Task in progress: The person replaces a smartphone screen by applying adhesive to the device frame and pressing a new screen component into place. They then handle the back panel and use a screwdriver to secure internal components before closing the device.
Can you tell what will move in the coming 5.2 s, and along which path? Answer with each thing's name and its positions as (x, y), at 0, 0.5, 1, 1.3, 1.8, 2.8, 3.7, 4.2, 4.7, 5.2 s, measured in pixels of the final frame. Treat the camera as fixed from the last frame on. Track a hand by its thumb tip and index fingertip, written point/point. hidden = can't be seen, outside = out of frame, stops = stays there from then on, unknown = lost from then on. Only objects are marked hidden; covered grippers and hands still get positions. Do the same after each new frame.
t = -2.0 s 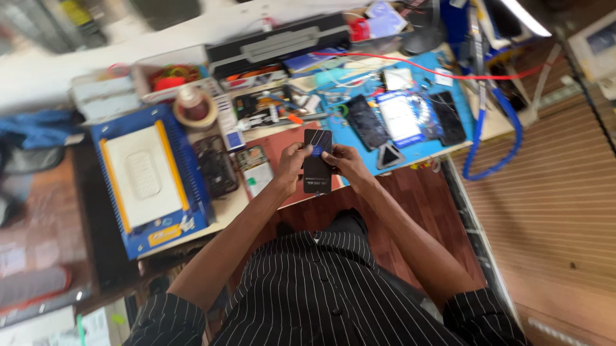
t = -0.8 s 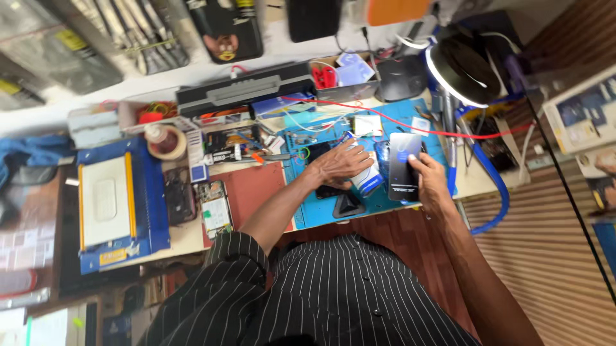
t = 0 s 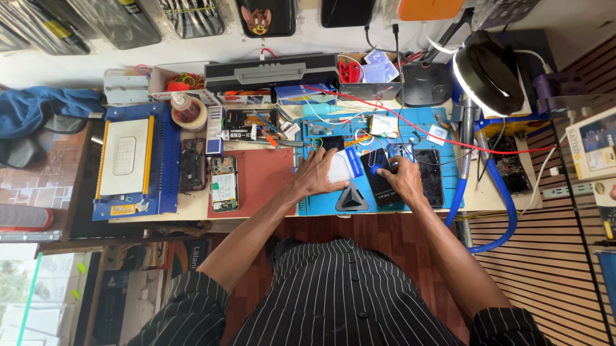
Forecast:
black replacement phone screen: (381, 177) (375, 179) (375, 179) (375, 179) (373, 176) (369, 170) (363, 162) (358, 151) (330, 154) (321, 150)
white and blue screen box: (343, 165) (327, 171) (316, 174) stops
blue JK Real screen sleeve: (302, 93) (302, 93) (302, 93) (302, 93) (295, 94) (309, 156) (313, 154) (313, 136) (297, 135) (292, 132)
left hand: (345, 189)/(334, 152) (332, 173)/(322, 143) (288, 101)/(291, 105) (279, 94)/(282, 100) (267, 89)/(270, 99) (308, 123)/(326, 142) (311, 130)/(327, 143) (303, 109)/(321, 125) (270, 108)/(298, 121) (268, 107)/(295, 121)
right hand: (379, 171)/(391, 163) (306, 240)/(294, 224) unknown

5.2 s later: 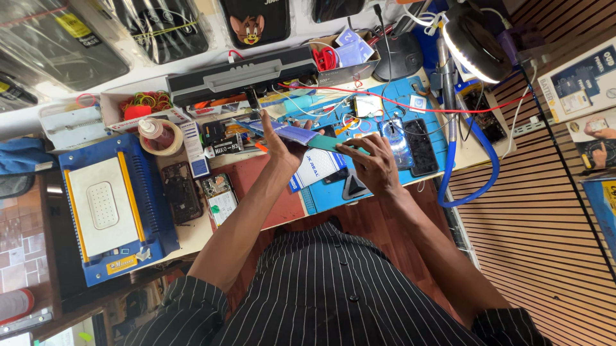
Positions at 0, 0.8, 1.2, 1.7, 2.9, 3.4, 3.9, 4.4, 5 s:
black replacement phone screen: (332, 145) (323, 154) (319, 162) hidden hidden hidden hidden hidden hidden
blue JK Real screen sleeve: (286, 132) (300, 143) (304, 150) (292, 147) (236, 202) (240, 196) (234, 199) (232, 201) (231, 203)
left hand: (263, 112)/(288, 119) (280, 125)/(308, 132) (288, 135)/(309, 142) (282, 142)/(295, 133) (218, 210)/(208, 205) (226, 210)/(221, 207) (222, 213)/(217, 210) (223, 211)/(214, 210) (216, 213)/(206, 215)
right hand: (352, 152)/(336, 146) (326, 160)/(315, 139) (323, 171)/(323, 160) (321, 156)/(328, 139) (224, 201)/(232, 171) (229, 208)/(246, 184) (227, 211)/(236, 193) (228, 212)/(230, 204) (226, 212)/(233, 198)

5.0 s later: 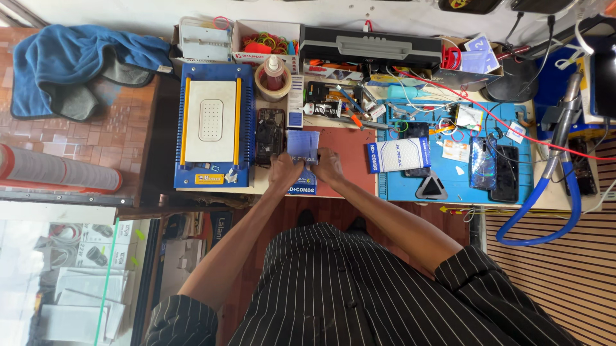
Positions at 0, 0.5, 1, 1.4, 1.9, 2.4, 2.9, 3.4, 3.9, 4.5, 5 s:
white and blue screen box: (398, 155) (397, 155) (411, 152) (458, 145) (470, 143) stops
blue JK Real screen sleeve: (302, 161) (299, 159) (313, 149) stops
long grey metal tool: (374, 125) (374, 125) (374, 125) (374, 125) (376, 121) (424, 124) (465, 125) (434, 101) hidden hidden hidden
orange-handled screwdriver: (354, 118) (354, 118) (354, 118) (360, 115) (366, 110) hidden hidden hidden hidden hidden hidden
teal plastic film: (403, 94) (403, 94) (403, 94) (403, 94) (403, 94) (403, 94) (403, 94) (403, 94) (421, 88) (440, 104) (439, 107)
small white bottle: (377, 111) (377, 111) (377, 111) (377, 111) (377, 111) (377, 111) (377, 111) (377, 111) (377, 111) (377, 111) (396, 106)
left hand: (303, 161)/(290, 160) (320, 145)/(319, 141) (377, 150)/(369, 153) (364, 127)/(369, 110) (367, 115)/(375, 106) (367, 105)/(375, 100) (457, 138)/(459, 138) (418, 95)/(423, 80) (397, 101)/(404, 85) (380, 104)/(387, 93) (408, 111)/(409, 108)
right hand: (306, 165)/(315, 156) (376, 157)/(376, 136) (423, 157)/(421, 139) (452, 138)/(452, 121) (400, 126)/(397, 116) (464, 133)/(461, 125) (496, 138)/(500, 131) (464, 103)/(466, 91) (449, 89)/(455, 80) (456, 101)/(465, 90) (468, 103)/(489, 81)

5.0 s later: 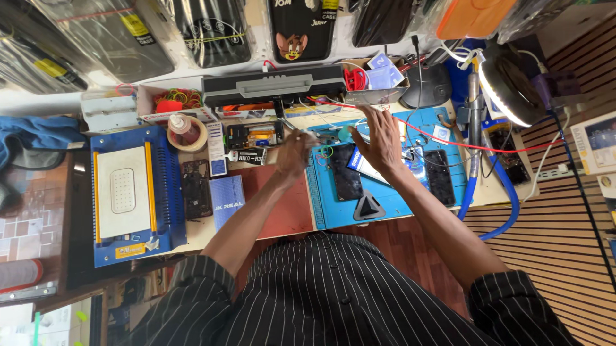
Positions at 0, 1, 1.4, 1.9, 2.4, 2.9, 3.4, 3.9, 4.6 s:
phone frame with orange flex cable: (253, 136) (253, 136) (253, 136) (253, 136) (253, 136) (251, 139) (248, 142) (251, 147) (254, 199)
black and white glue tube: (246, 157) (246, 157) (246, 157) (256, 158) (299, 166) (312, 165) (325, 165) (339, 164) (339, 164)
small white bottle: (310, 139) hidden hidden (338, 180) stops
left hand: (312, 146)/(314, 142) (293, 178)/(289, 170) (302, 167)/(302, 165) (234, 160)/(235, 154) (295, 169)/(291, 165) (289, 165)/(291, 159) (254, 164)/(250, 156) (249, 163)/(247, 151) (229, 179)/(229, 170)
right hand: (351, 133)/(360, 111) (298, 131)/(301, 125) (331, 159)/(338, 151) (270, 169)/(265, 153) (306, 153)/(308, 152) (276, 152)/(268, 122) (269, 156)/(258, 124) (268, 170)/(272, 138) (262, 224)/(283, 195)

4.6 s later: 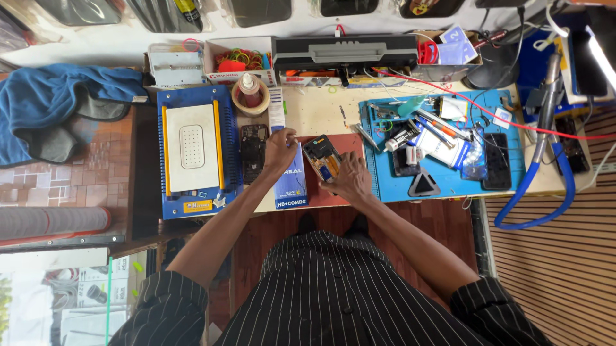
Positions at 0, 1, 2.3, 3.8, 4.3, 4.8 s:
phone frame with orange flex cable: (324, 161) (303, 148) stops
slim white and blue glue carton: (276, 111) (277, 107) (333, 153) (172, 304) hidden hidden
left hand: (293, 140)/(294, 131) (289, 133)/(270, 116) (344, 117)/(356, 137) outside/(167, 339) outside (226, 257)/(232, 260)
right hand: (322, 187)/(344, 161) (315, 142)/(339, 149) (356, 136)/(357, 125) (175, 302)/(178, 297) outside (212, 276)/(208, 273)

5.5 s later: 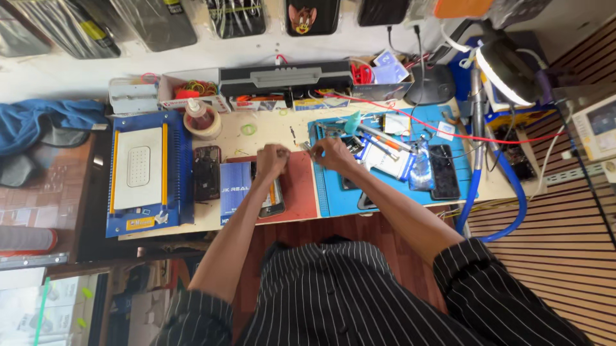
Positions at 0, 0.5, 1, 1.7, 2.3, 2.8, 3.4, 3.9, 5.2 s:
green rubber band: (248, 129) (248, 129) (248, 129) (248, 129) (248, 129) (253, 127) (266, 125) (334, 128) hidden
left hand: (287, 152)/(289, 152) (284, 125)/(291, 122) (283, 124)/(287, 119) (282, 129)/(286, 125) (324, 128)/(329, 128) (246, 114)/(249, 111) (259, 116)/(259, 115) (323, 127)/(327, 125) (240, 146)/(241, 146)
right hand: (314, 155)/(313, 152) (295, 132)/(296, 130) (290, 130)/(296, 126) (294, 138)/(299, 127) (337, 125)/(338, 123) (301, 118)/(300, 112) (287, 114)/(290, 114) (337, 121)/(337, 116) (307, 141)/(306, 141)

